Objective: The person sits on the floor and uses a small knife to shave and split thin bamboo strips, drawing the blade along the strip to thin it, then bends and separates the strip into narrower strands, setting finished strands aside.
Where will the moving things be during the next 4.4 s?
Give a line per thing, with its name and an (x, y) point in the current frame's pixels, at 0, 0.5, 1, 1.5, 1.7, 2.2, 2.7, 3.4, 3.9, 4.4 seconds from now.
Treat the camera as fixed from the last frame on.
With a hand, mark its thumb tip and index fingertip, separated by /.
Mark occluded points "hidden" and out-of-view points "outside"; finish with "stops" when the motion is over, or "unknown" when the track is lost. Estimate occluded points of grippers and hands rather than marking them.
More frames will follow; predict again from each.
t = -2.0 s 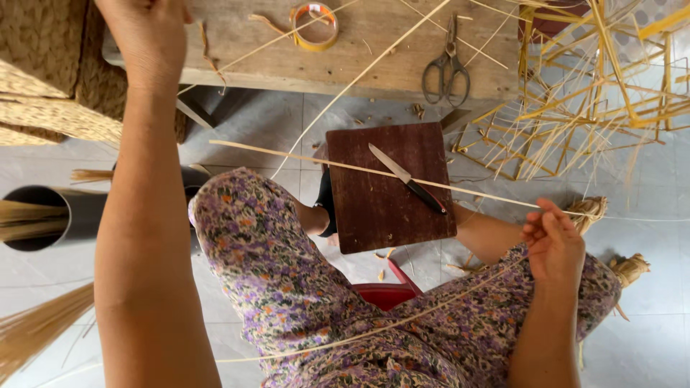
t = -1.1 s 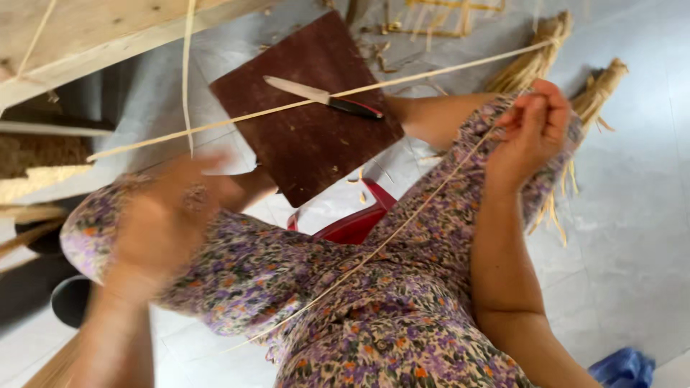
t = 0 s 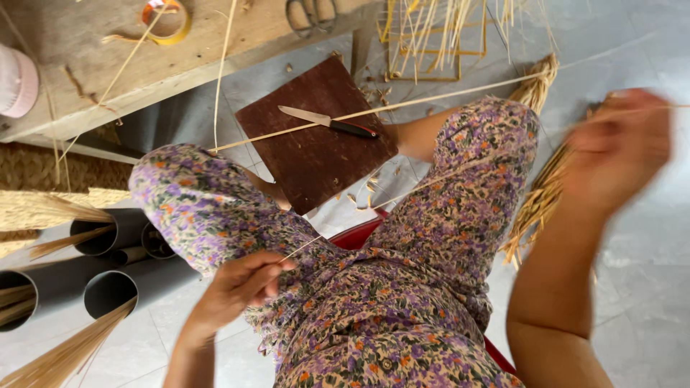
small knife with black handle: (329, 122) (329, 122) (329, 122) (329, 122) (329, 122) (330, 119) (374, 155) (348, 141) (336, 145) (342, 188)
thin bamboo strand: (453, 172) (342, 106) (393, 136) (343, 133) (315, 121) (308, 116) (299, 114) (334, 114) (328, 115) (313, 113)
left hand: (274, 267)/(289, 264) (250, 214)/(268, 209) (274, 267)/(289, 257) (336, 156)/(342, 147) (317, 140)/(324, 133) (305, 133)/(313, 126) (297, 132)/(305, 121) (324, 144)/(333, 143) (321, 139)/(327, 141) (312, 129)/(318, 132)
right hand: (627, 110)/(614, 112) outside (400, 111)/(379, 105) (313, 193)/(315, 195) (348, 142)/(348, 135) (341, 143)/(340, 119) (372, 164)/(371, 165) (342, 165)/(342, 110) (338, 172)/(334, 131) (345, 208)/(331, 173)

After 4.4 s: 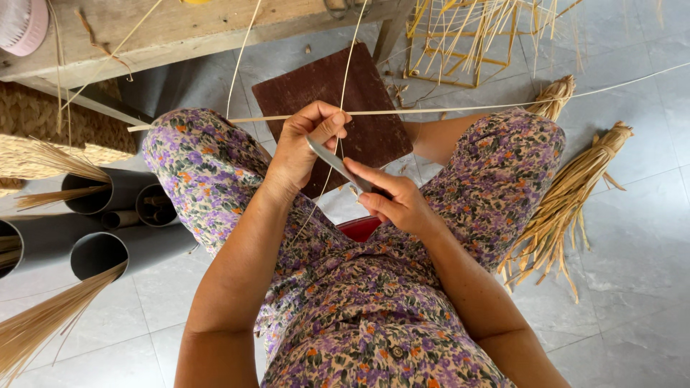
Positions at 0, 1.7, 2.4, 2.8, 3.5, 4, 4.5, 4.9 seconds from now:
small knife with black handle: (356, 180) hidden (455, 30) (446, 42) (420, 46) (424, 39) outside outside
thin bamboo strand: (343, 99) (176, 53) outside outside outside outside outside (430, 10)
thin bamboo strand: (241, 52) (241, 52) (241, 52) (241, 52) outside outside outside outside
left hand: (339, 115)/(344, 119) outside outside outside (334, 14)/(326, 6) outside outside (373, 36)/(386, 11)

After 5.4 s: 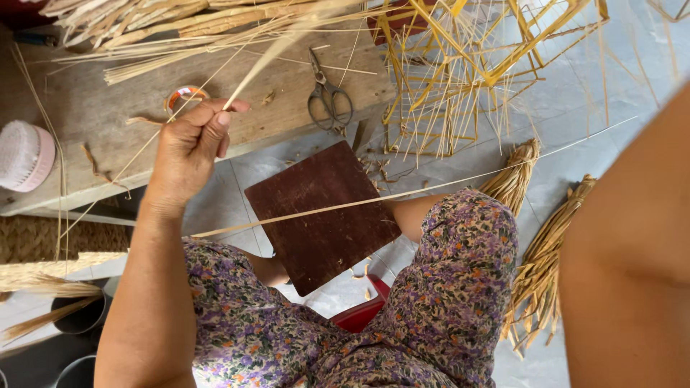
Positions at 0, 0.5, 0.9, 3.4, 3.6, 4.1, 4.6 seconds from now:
small knife with black handle: (429, 96) (398, 46) (382, 42) hidden outside outside outside
thin bamboo strand: (248, 79) (237, 39) (319, 41) hidden outside outside (307, 66)
thin bamboo strand: (250, 81) (235, 32) (317, 22) hidden outside (178, 4) (308, 66)
left hand: (231, 117)/(245, 112) (217, 79)/(229, 83) (243, 97)/(252, 94) (176, 144)/(185, 148) (113, 118)/(124, 118) (114, 135)/(126, 135) (116, 135)/(123, 137)
right hand: outside (346, 31)/(344, 25) outside unknown

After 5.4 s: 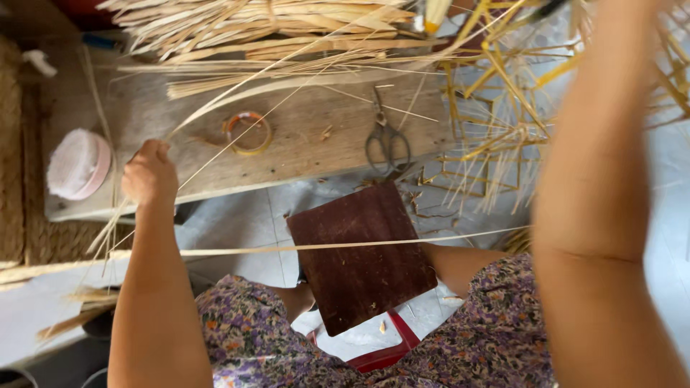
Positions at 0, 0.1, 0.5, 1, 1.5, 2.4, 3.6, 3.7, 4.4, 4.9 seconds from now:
small knife with black handle: hidden hidden hidden (494, 59) (473, 215) (496, 225) (494, 309) (490, 306) (461, 338) outside
thin bamboo strand: (291, 56) (256, 55) (305, 58) (212, 98) (228, 125) outside stops
thin bamboo strand: (296, 82) (259, 67) (310, 67) (217, 100) (235, 126) outside stops
long wider bamboo strip: (367, 244) (367, 244) (367, 244) (367, 244) (367, 244) (434, 274) outside outside outside outside
left hand: (164, 139)/(167, 139) (163, 138)/(168, 136) (203, 131)/(205, 129) (172, 138)/(179, 139) (178, 157)/(184, 142) (336, 246)/(337, 239) outside outside outside outside

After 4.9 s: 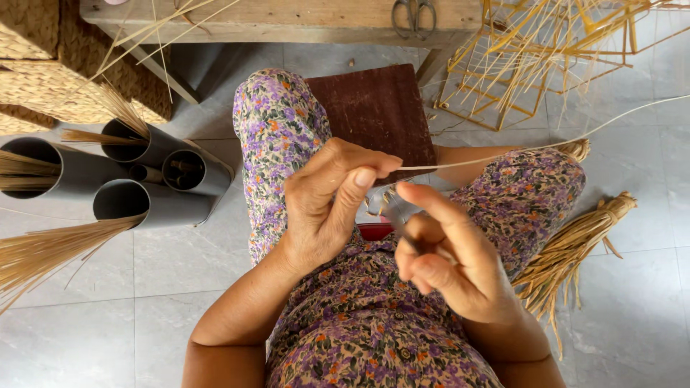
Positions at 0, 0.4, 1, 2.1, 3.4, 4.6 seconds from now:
small knife with black handle: (410, 235) (410, 235) (435, 230) (440, 225) (445, 216) (446, 215)
long wider bamboo strip: (507, 155) (537, 150) (548, 145) (579, 140) (600, 143) (566, 188)
left hand: (376, 170)/(390, 160) (410, 189)/(413, 189) (425, 203)/(428, 194) (428, 206)/(411, 205) (421, 189)/(408, 189) (395, 211)/(400, 205)
right hand: (414, 257)/(407, 183) (402, 249)/(402, 179) (445, 233)/(418, 185) (444, 233)/(436, 191) (444, 217)/(439, 183) (432, 214)/(463, 200)

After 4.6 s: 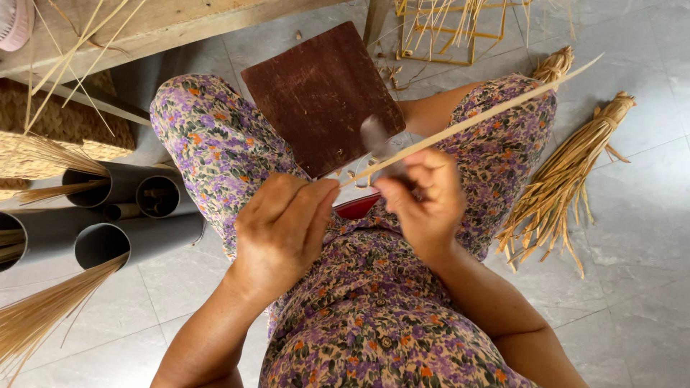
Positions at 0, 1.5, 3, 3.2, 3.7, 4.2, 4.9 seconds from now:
small knife with black handle: (399, 175) (441, 159) (485, 139) (495, 137) (407, 160) (475, 136) (412, 153)
long wider bamboo strip: (464, 126) (480, 119) (475, 125) (477, 128) (448, 112) (440, 135) (415, 134)
left hand: (332, 189)/(330, 182) (294, 237)/(307, 220) (292, 237)/(302, 224) (275, 251)/(288, 235) (363, 186)/(371, 167) (309, 222)/(316, 214) (374, 178)/(378, 163)
right hand: (386, 178)/(412, 155) (432, 159)/(435, 136) (474, 131)/(469, 117) (488, 128)/(482, 115) (393, 168)/(387, 165) (466, 127)/(460, 113) (400, 159)/(393, 147)

